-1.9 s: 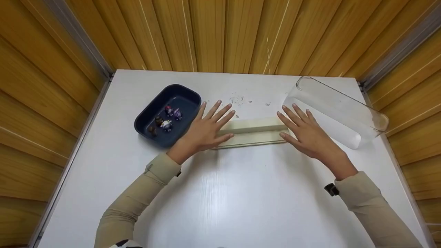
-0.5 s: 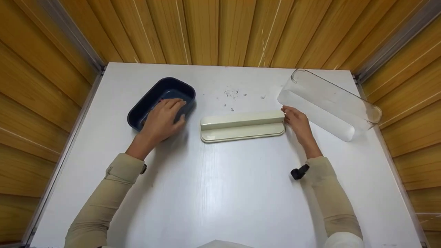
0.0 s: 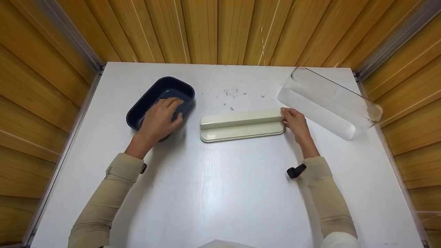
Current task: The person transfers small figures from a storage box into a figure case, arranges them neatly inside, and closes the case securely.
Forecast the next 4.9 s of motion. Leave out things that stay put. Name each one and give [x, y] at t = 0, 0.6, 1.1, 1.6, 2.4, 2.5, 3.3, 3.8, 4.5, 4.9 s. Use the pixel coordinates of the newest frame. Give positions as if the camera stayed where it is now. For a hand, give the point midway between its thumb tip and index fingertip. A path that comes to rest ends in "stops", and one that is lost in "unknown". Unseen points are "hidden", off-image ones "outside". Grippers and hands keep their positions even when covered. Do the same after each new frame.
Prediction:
left hand: [186, 110] [184, 108] [183, 106] [181, 103] [173, 107] stops

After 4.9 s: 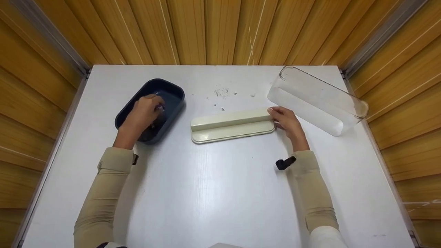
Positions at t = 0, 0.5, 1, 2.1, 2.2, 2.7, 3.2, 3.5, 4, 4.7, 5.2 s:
small purple figure: [160, 107] [172, 114] [185, 122] [198, 132] [201, 134] [209, 135] [224, 133] [230, 129] [242, 126] [256, 125] [260, 124]
left hand: [166, 110] [179, 117] [191, 125] [207, 135] [208, 138] [217, 140] [232, 137] [238, 132] [249, 128] [260, 125] [263, 124]

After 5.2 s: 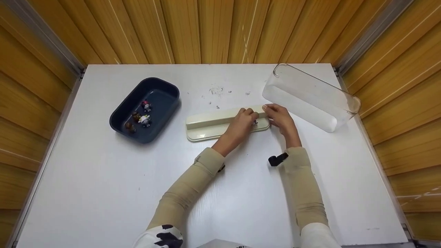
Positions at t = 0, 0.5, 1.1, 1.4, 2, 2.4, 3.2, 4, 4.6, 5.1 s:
small red and black figure: [147, 106] [147, 106] [147, 106] [147, 106] [147, 106] [147, 107] [147, 108] [148, 109] [162, 103] [178, 107]
left hand: [258, 121] [257, 119] [197, 103] [163, 97] [151, 104] [148, 108] [152, 107] [152, 107] [167, 104] [183, 110]

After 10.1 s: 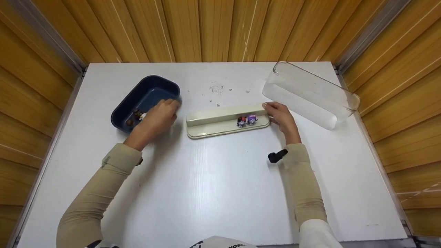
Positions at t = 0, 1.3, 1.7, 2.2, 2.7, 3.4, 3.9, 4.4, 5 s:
small white and blue figure: [143, 116] [147, 117] [147, 117] [148, 116] [149, 116] [150, 115] [149, 113] stops
left hand: [179, 112] [152, 116] [152, 117] [150, 116] [151, 118] [150, 117] [150, 114] stops

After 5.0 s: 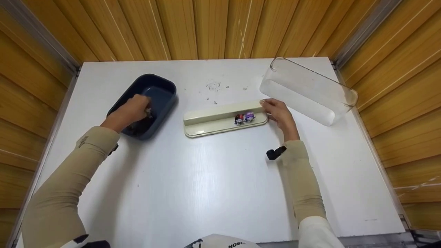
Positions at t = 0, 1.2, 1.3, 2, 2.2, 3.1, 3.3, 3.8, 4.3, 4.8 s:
small white and blue figure: [148, 111] [149, 107] [150, 106] [170, 111] [180, 113] [199, 119] [203, 119] [213, 123] [221, 121] [225, 120]
left hand: [150, 114] [153, 110] [155, 108] [175, 114] [185, 117] [205, 121] [209, 123] [220, 126] [226, 124] [229, 122]

